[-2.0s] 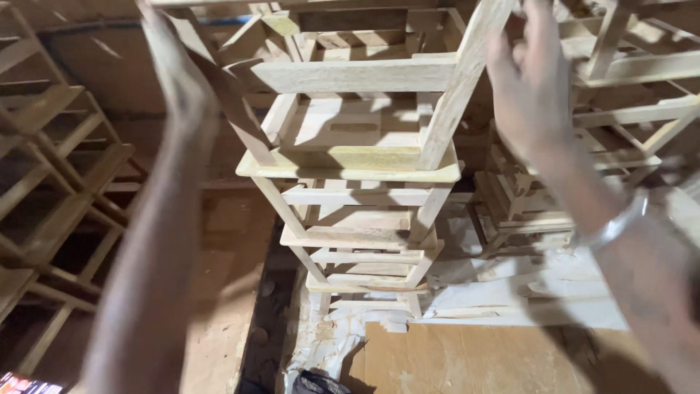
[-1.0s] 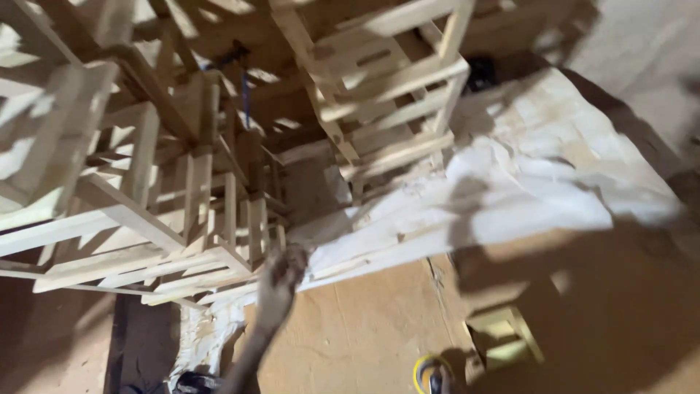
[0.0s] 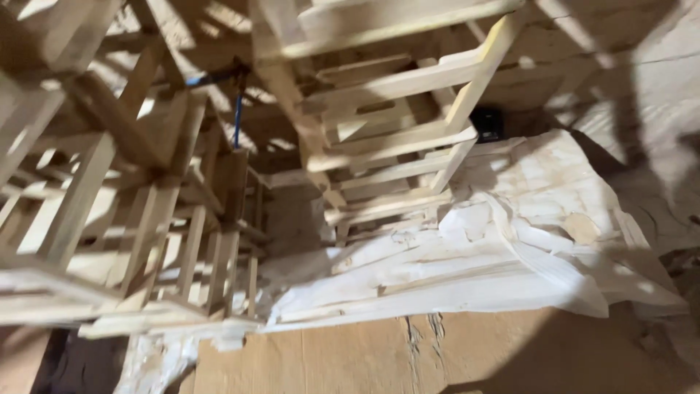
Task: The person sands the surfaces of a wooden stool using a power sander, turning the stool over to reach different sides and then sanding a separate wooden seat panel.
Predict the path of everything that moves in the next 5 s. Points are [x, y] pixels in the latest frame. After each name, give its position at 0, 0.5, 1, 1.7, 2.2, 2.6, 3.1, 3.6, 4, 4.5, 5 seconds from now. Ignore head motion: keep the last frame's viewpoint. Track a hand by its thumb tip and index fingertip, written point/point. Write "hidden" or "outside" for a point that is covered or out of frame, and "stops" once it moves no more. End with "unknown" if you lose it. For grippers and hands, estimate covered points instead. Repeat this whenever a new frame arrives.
right hand: [409, 356]/[418, 338] outside outside outside outside outside outside outside outside outside outside

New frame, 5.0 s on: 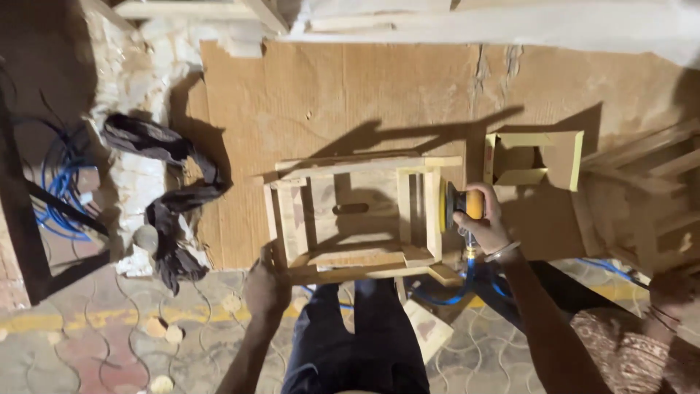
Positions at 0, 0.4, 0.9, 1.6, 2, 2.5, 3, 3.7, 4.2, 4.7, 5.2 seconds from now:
wooden stool with slotted seat: [361, 217] [357, 216] [354, 217] [356, 225] [356, 224] [356, 222] [341, 222] [359, 222] [341, 230] stops
yellow and orange power sander: [462, 205] [441, 217] [442, 231] [455, 185] [436, 217] [334, 180] [370, 168] [264, 220] [256, 224] [255, 222] [265, 227]
left hand: [281, 258]/[275, 248] [284, 261]/[272, 247] [283, 257]/[273, 247] [281, 262]/[274, 251] [280, 258]/[277, 251] [288, 274]/[278, 249] [281, 272]/[271, 249] [273, 268]/[279, 264] [254, 271]/[266, 263] [264, 270]/[293, 260] [243, 284]/[287, 265]
right hand: [453, 218]/[465, 194] [440, 243]/[445, 206] [440, 249]/[446, 221] [459, 205]/[476, 169] [427, 224]/[446, 183] [333, 199]/[334, 160] [365, 185]/[375, 145] [272, 239]/[256, 204] [262, 244]/[250, 205] [261, 237]/[258, 210] [240, 242]/[232, 229]

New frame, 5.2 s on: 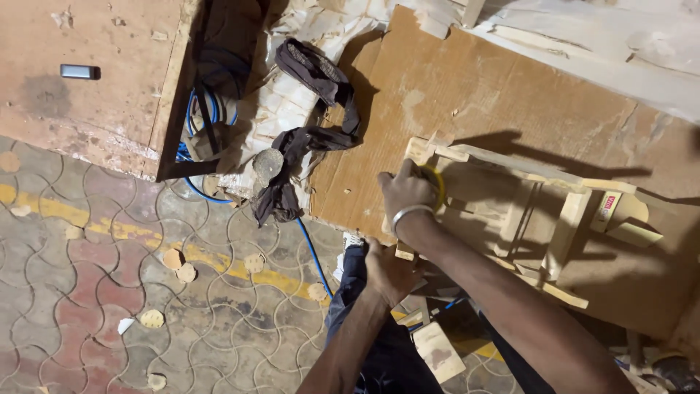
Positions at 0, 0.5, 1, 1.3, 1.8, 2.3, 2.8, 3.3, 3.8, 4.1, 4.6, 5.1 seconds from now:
wooden stool with slotted seat: [494, 213] [493, 211] [494, 212] [504, 218] [508, 216] [489, 210] [496, 205] [487, 207] [460, 216] [455, 227] [466, 232] [464, 236]
yellow and orange power sander: [428, 188] [458, 224] [418, 244] [471, 157] [468, 148] [480, 263] [465, 263] [492, 290] [495, 357] [487, 308] [465, 295] [484, 290]
left hand: [371, 236]/[417, 233] [394, 259]/[403, 218] [413, 262]/[418, 237] [413, 242]/[412, 218] [436, 255]/[418, 208] [408, 239]/[403, 201] [412, 233]/[409, 202] [409, 238]/[403, 208] [438, 168]/[425, 158] [464, 160]/[458, 147] [474, 168]/[471, 153] [475, 168]/[472, 151]
right hand: [396, 195]/[392, 181] [446, 244]/[464, 212] [419, 274]/[409, 236] [461, 189]/[470, 147] [463, 169]/[473, 132] [482, 287]/[494, 267] [465, 277]/[476, 244] [479, 304]/[497, 297] [482, 358]/[513, 354] [467, 311]/[492, 301] [450, 301]/[473, 293] [454, 307]/[486, 310]

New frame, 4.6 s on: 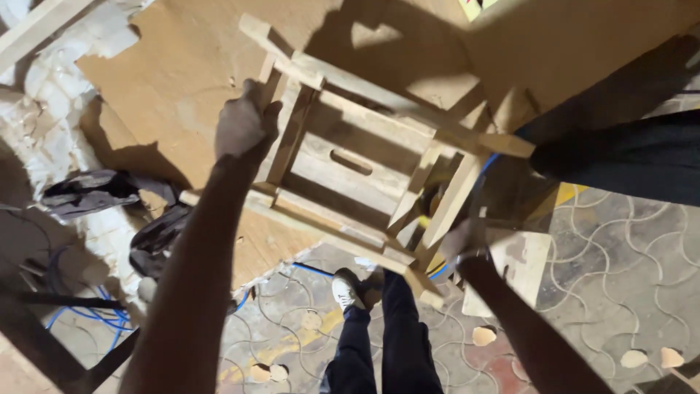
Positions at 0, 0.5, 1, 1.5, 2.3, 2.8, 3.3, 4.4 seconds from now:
wooden stool with slotted seat: [350, 166] [351, 171] [352, 185] [353, 185] [356, 192] [340, 169] [317, 153] [338, 185]
yellow and orange power sander: [433, 206] [452, 179] [425, 243] [397, 263] [408, 239] [451, 247] [395, 185] [454, 204]
left hand: [280, 108]/[262, 98] [277, 109]/[256, 97] [291, 115]/[284, 100] [294, 104]/[288, 86] [297, 114]/[290, 94] [243, 144]/[236, 134] [244, 203]/[213, 191] [264, 235]/[251, 230]
right hand: [427, 224]/[438, 197] [440, 221]/[471, 195] [419, 257]/[444, 239] [394, 275]/[408, 254] [399, 265]/[425, 244] [441, 256]/[467, 234] [387, 202]/[419, 174] [448, 209]/[481, 183]

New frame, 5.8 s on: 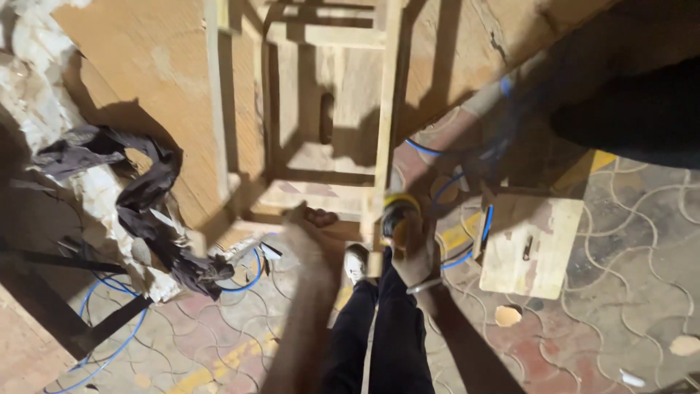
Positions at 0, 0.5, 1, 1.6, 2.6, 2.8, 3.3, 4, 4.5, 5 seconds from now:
wooden stool with slotted seat: [312, 120] [343, 128] [341, 107] [349, 97] [342, 105] [346, 99] [339, 115] [353, 133] [360, 118] [360, 116]
yellow and orange power sander: [399, 220] [462, 185] [398, 211] [415, 220] [454, 163] [439, 154] [412, 194] [427, 196] [418, 194] [425, 203]
left hand: [307, 206]/[306, 213] [346, 203]/[340, 191] [335, 180]/[319, 187] [329, 182]/[313, 186] [329, 185]/[316, 191] [330, 186]/[316, 191] [390, 195]/[379, 190] [326, 166]/[323, 168] [343, 136]/[331, 146] [345, 141]/[329, 145]
right hand: [395, 237]/[411, 207] [450, 181]/[479, 160] [399, 237]/[412, 214] [411, 237]/[444, 212] [443, 188]/[487, 159] [430, 184]/[434, 170] [403, 229]/[410, 221] [412, 217]/[447, 189] [413, 216]/[443, 193] [422, 226]/[452, 205]

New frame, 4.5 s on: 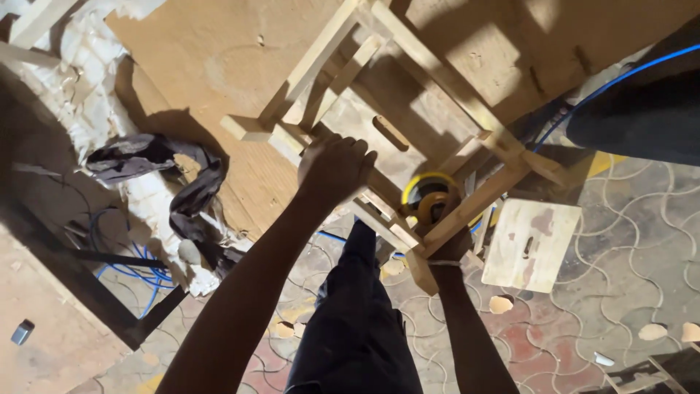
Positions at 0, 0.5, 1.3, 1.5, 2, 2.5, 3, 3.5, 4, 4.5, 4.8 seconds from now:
wooden stool with slotted seat: [388, 137] [388, 136] [390, 137] [394, 136] [349, 130] [369, 125] [368, 121] [375, 124] [361, 133] [366, 123] [373, 123]
yellow and orange power sander: [430, 198] [436, 207] [461, 184] [440, 213] [483, 211] [468, 157] [444, 192] [414, 198] [394, 220] [427, 190] [461, 154]
left hand: [372, 153]/[359, 160] [374, 159]/[358, 160] [379, 170]/[353, 174] [367, 208]/[359, 184] [417, 194]/[413, 186] [345, 261]/[324, 236] [340, 246]/[320, 226] [345, 252]/[313, 242] [348, 247]/[321, 231] [351, 242]/[324, 233] [355, 239]/[330, 232]
right hand: [424, 218]/[453, 198] [432, 228]/[461, 210] [450, 208]/[479, 190] [438, 231]/[465, 215] [469, 220]/[510, 198] [453, 180]/[481, 141] [427, 205]/[462, 185] [412, 202]/[439, 183] [406, 250]/[422, 226] [438, 219]/[438, 183] [463, 186]/[466, 149]

